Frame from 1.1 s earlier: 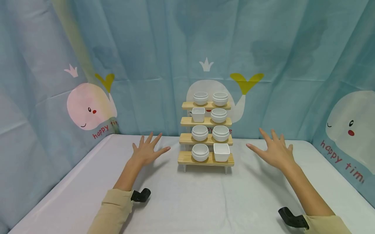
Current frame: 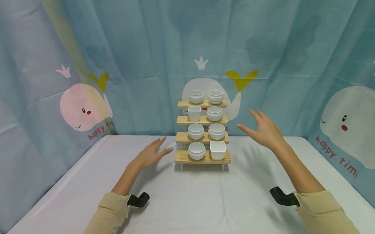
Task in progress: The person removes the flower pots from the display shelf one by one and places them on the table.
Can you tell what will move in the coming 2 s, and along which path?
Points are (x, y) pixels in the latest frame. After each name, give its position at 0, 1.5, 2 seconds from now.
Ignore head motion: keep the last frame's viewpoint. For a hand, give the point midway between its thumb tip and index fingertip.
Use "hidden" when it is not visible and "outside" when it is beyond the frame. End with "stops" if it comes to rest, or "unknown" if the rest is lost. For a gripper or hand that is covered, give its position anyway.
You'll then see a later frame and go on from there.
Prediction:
left hand: (164, 143) (172, 151) (174, 153)
right hand: (241, 117) (220, 101) (213, 98)

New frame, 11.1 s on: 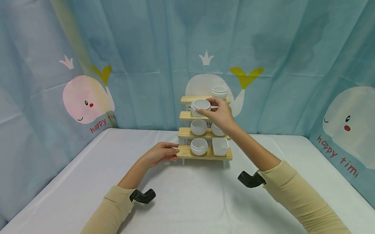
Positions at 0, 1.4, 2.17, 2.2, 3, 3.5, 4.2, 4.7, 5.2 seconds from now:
round white ribbed flower pot: (200, 107) (195, 130) (190, 146) (190, 146) (188, 159) (187, 166) (187, 174) (186, 177) (186, 178)
right hand: (198, 106) (192, 129) (186, 146) (185, 147) (184, 160) (183, 166) (183, 174) (182, 178) (182, 178)

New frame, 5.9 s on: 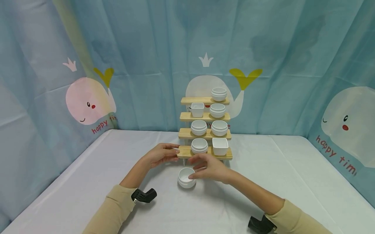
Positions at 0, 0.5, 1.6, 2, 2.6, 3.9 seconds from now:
right hand: (185, 170) (189, 161) (209, 136) (217, 129) (221, 121) (223, 100)

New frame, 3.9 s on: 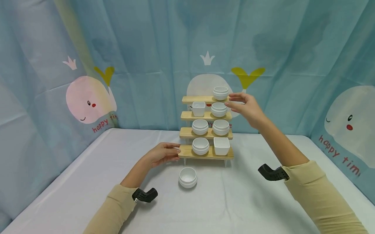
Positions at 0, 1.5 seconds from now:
right hand: (224, 99) (224, 85)

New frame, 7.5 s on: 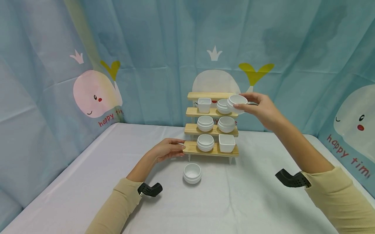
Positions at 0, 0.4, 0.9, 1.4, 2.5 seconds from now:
round white ribbed flower pot: hidden (237, 109) (236, 116) (238, 122) (232, 138)

